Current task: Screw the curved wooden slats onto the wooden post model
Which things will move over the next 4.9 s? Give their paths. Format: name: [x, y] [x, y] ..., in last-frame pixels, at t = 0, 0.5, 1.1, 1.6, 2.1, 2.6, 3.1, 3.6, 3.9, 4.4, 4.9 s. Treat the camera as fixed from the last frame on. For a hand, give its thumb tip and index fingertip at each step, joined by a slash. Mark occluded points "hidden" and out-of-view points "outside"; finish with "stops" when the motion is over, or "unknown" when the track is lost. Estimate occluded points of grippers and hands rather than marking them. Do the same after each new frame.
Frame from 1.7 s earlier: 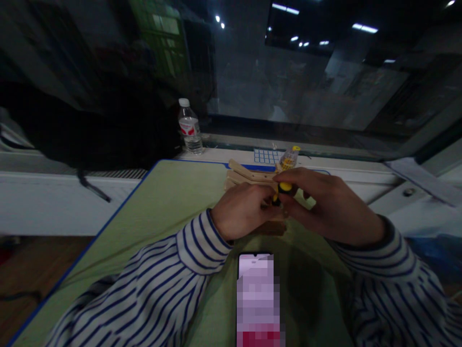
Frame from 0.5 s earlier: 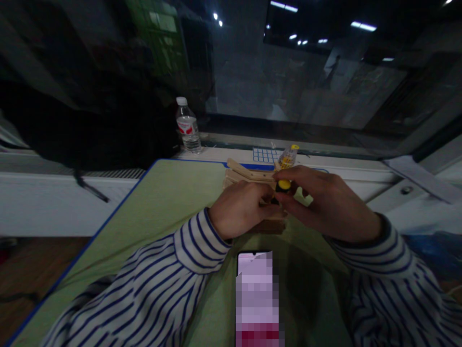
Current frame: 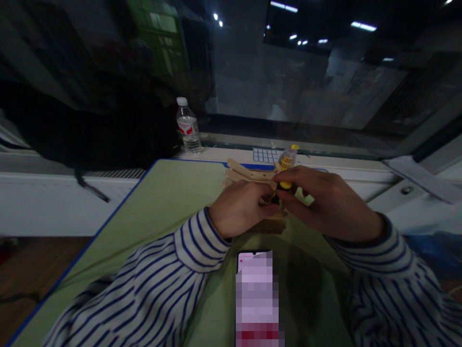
left hand: [279, 207]/[277, 205] [282, 208]/[278, 207] [270, 203]/[271, 201] [242, 187]/[244, 191] [227, 202]/[226, 197] [224, 206]/[236, 206] [225, 207]/[237, 208] [226, 208]/[238, 208] [225, 208]/[235, 208] stops

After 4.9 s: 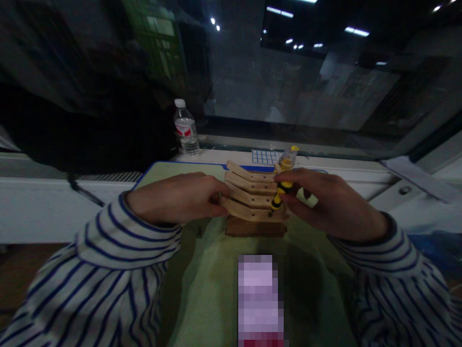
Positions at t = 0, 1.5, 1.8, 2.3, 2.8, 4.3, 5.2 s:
left hand: [225, 209]/[234, 212] [230, 211]/[236, 210] [227, 212]/[234, 209] [229, 211]/[238, 208] [228, 211]/[240, 205] [228, 210]/[234, 208] [248, 201]/[249, 196]
right hand: [290, 199]/[273, 180] [290, 200]/[277, 182] [288, 199]/[277, 182] [287, 199]/[278, 182] [287, 199]/[275, 184] [291, 198]/[283, 181] [286, 199]/[282, 182]

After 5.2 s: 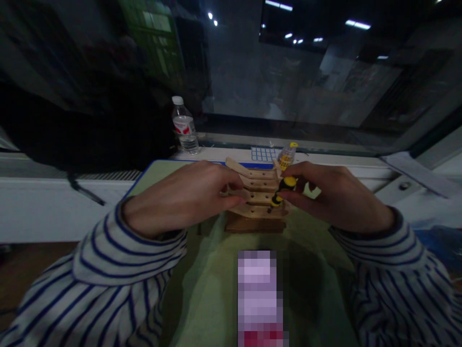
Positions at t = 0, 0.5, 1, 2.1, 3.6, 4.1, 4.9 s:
left hand: [246, 198]/[248, 193] [281, 207]/[276, 200] [277, 202]/[279, 202] [265, 190]/[273, 197] [276, 202]/[285, 200] [280, 205]/[281, 204] [279, 205]/[282, 205]

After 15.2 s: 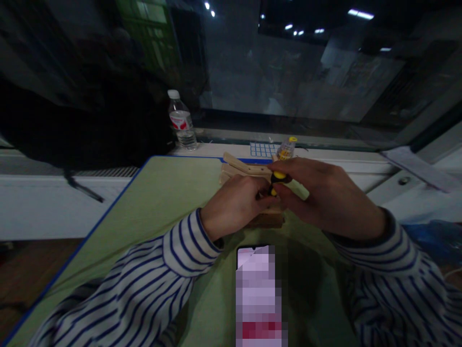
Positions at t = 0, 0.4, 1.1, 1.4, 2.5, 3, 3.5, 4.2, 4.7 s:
left hand: [277, 199]/[273, 201] [276, 199]/[276, 201] [276, 199]/[272, 201] [274, 200]/[274, 203] [229, 198]/[234, 193] stops

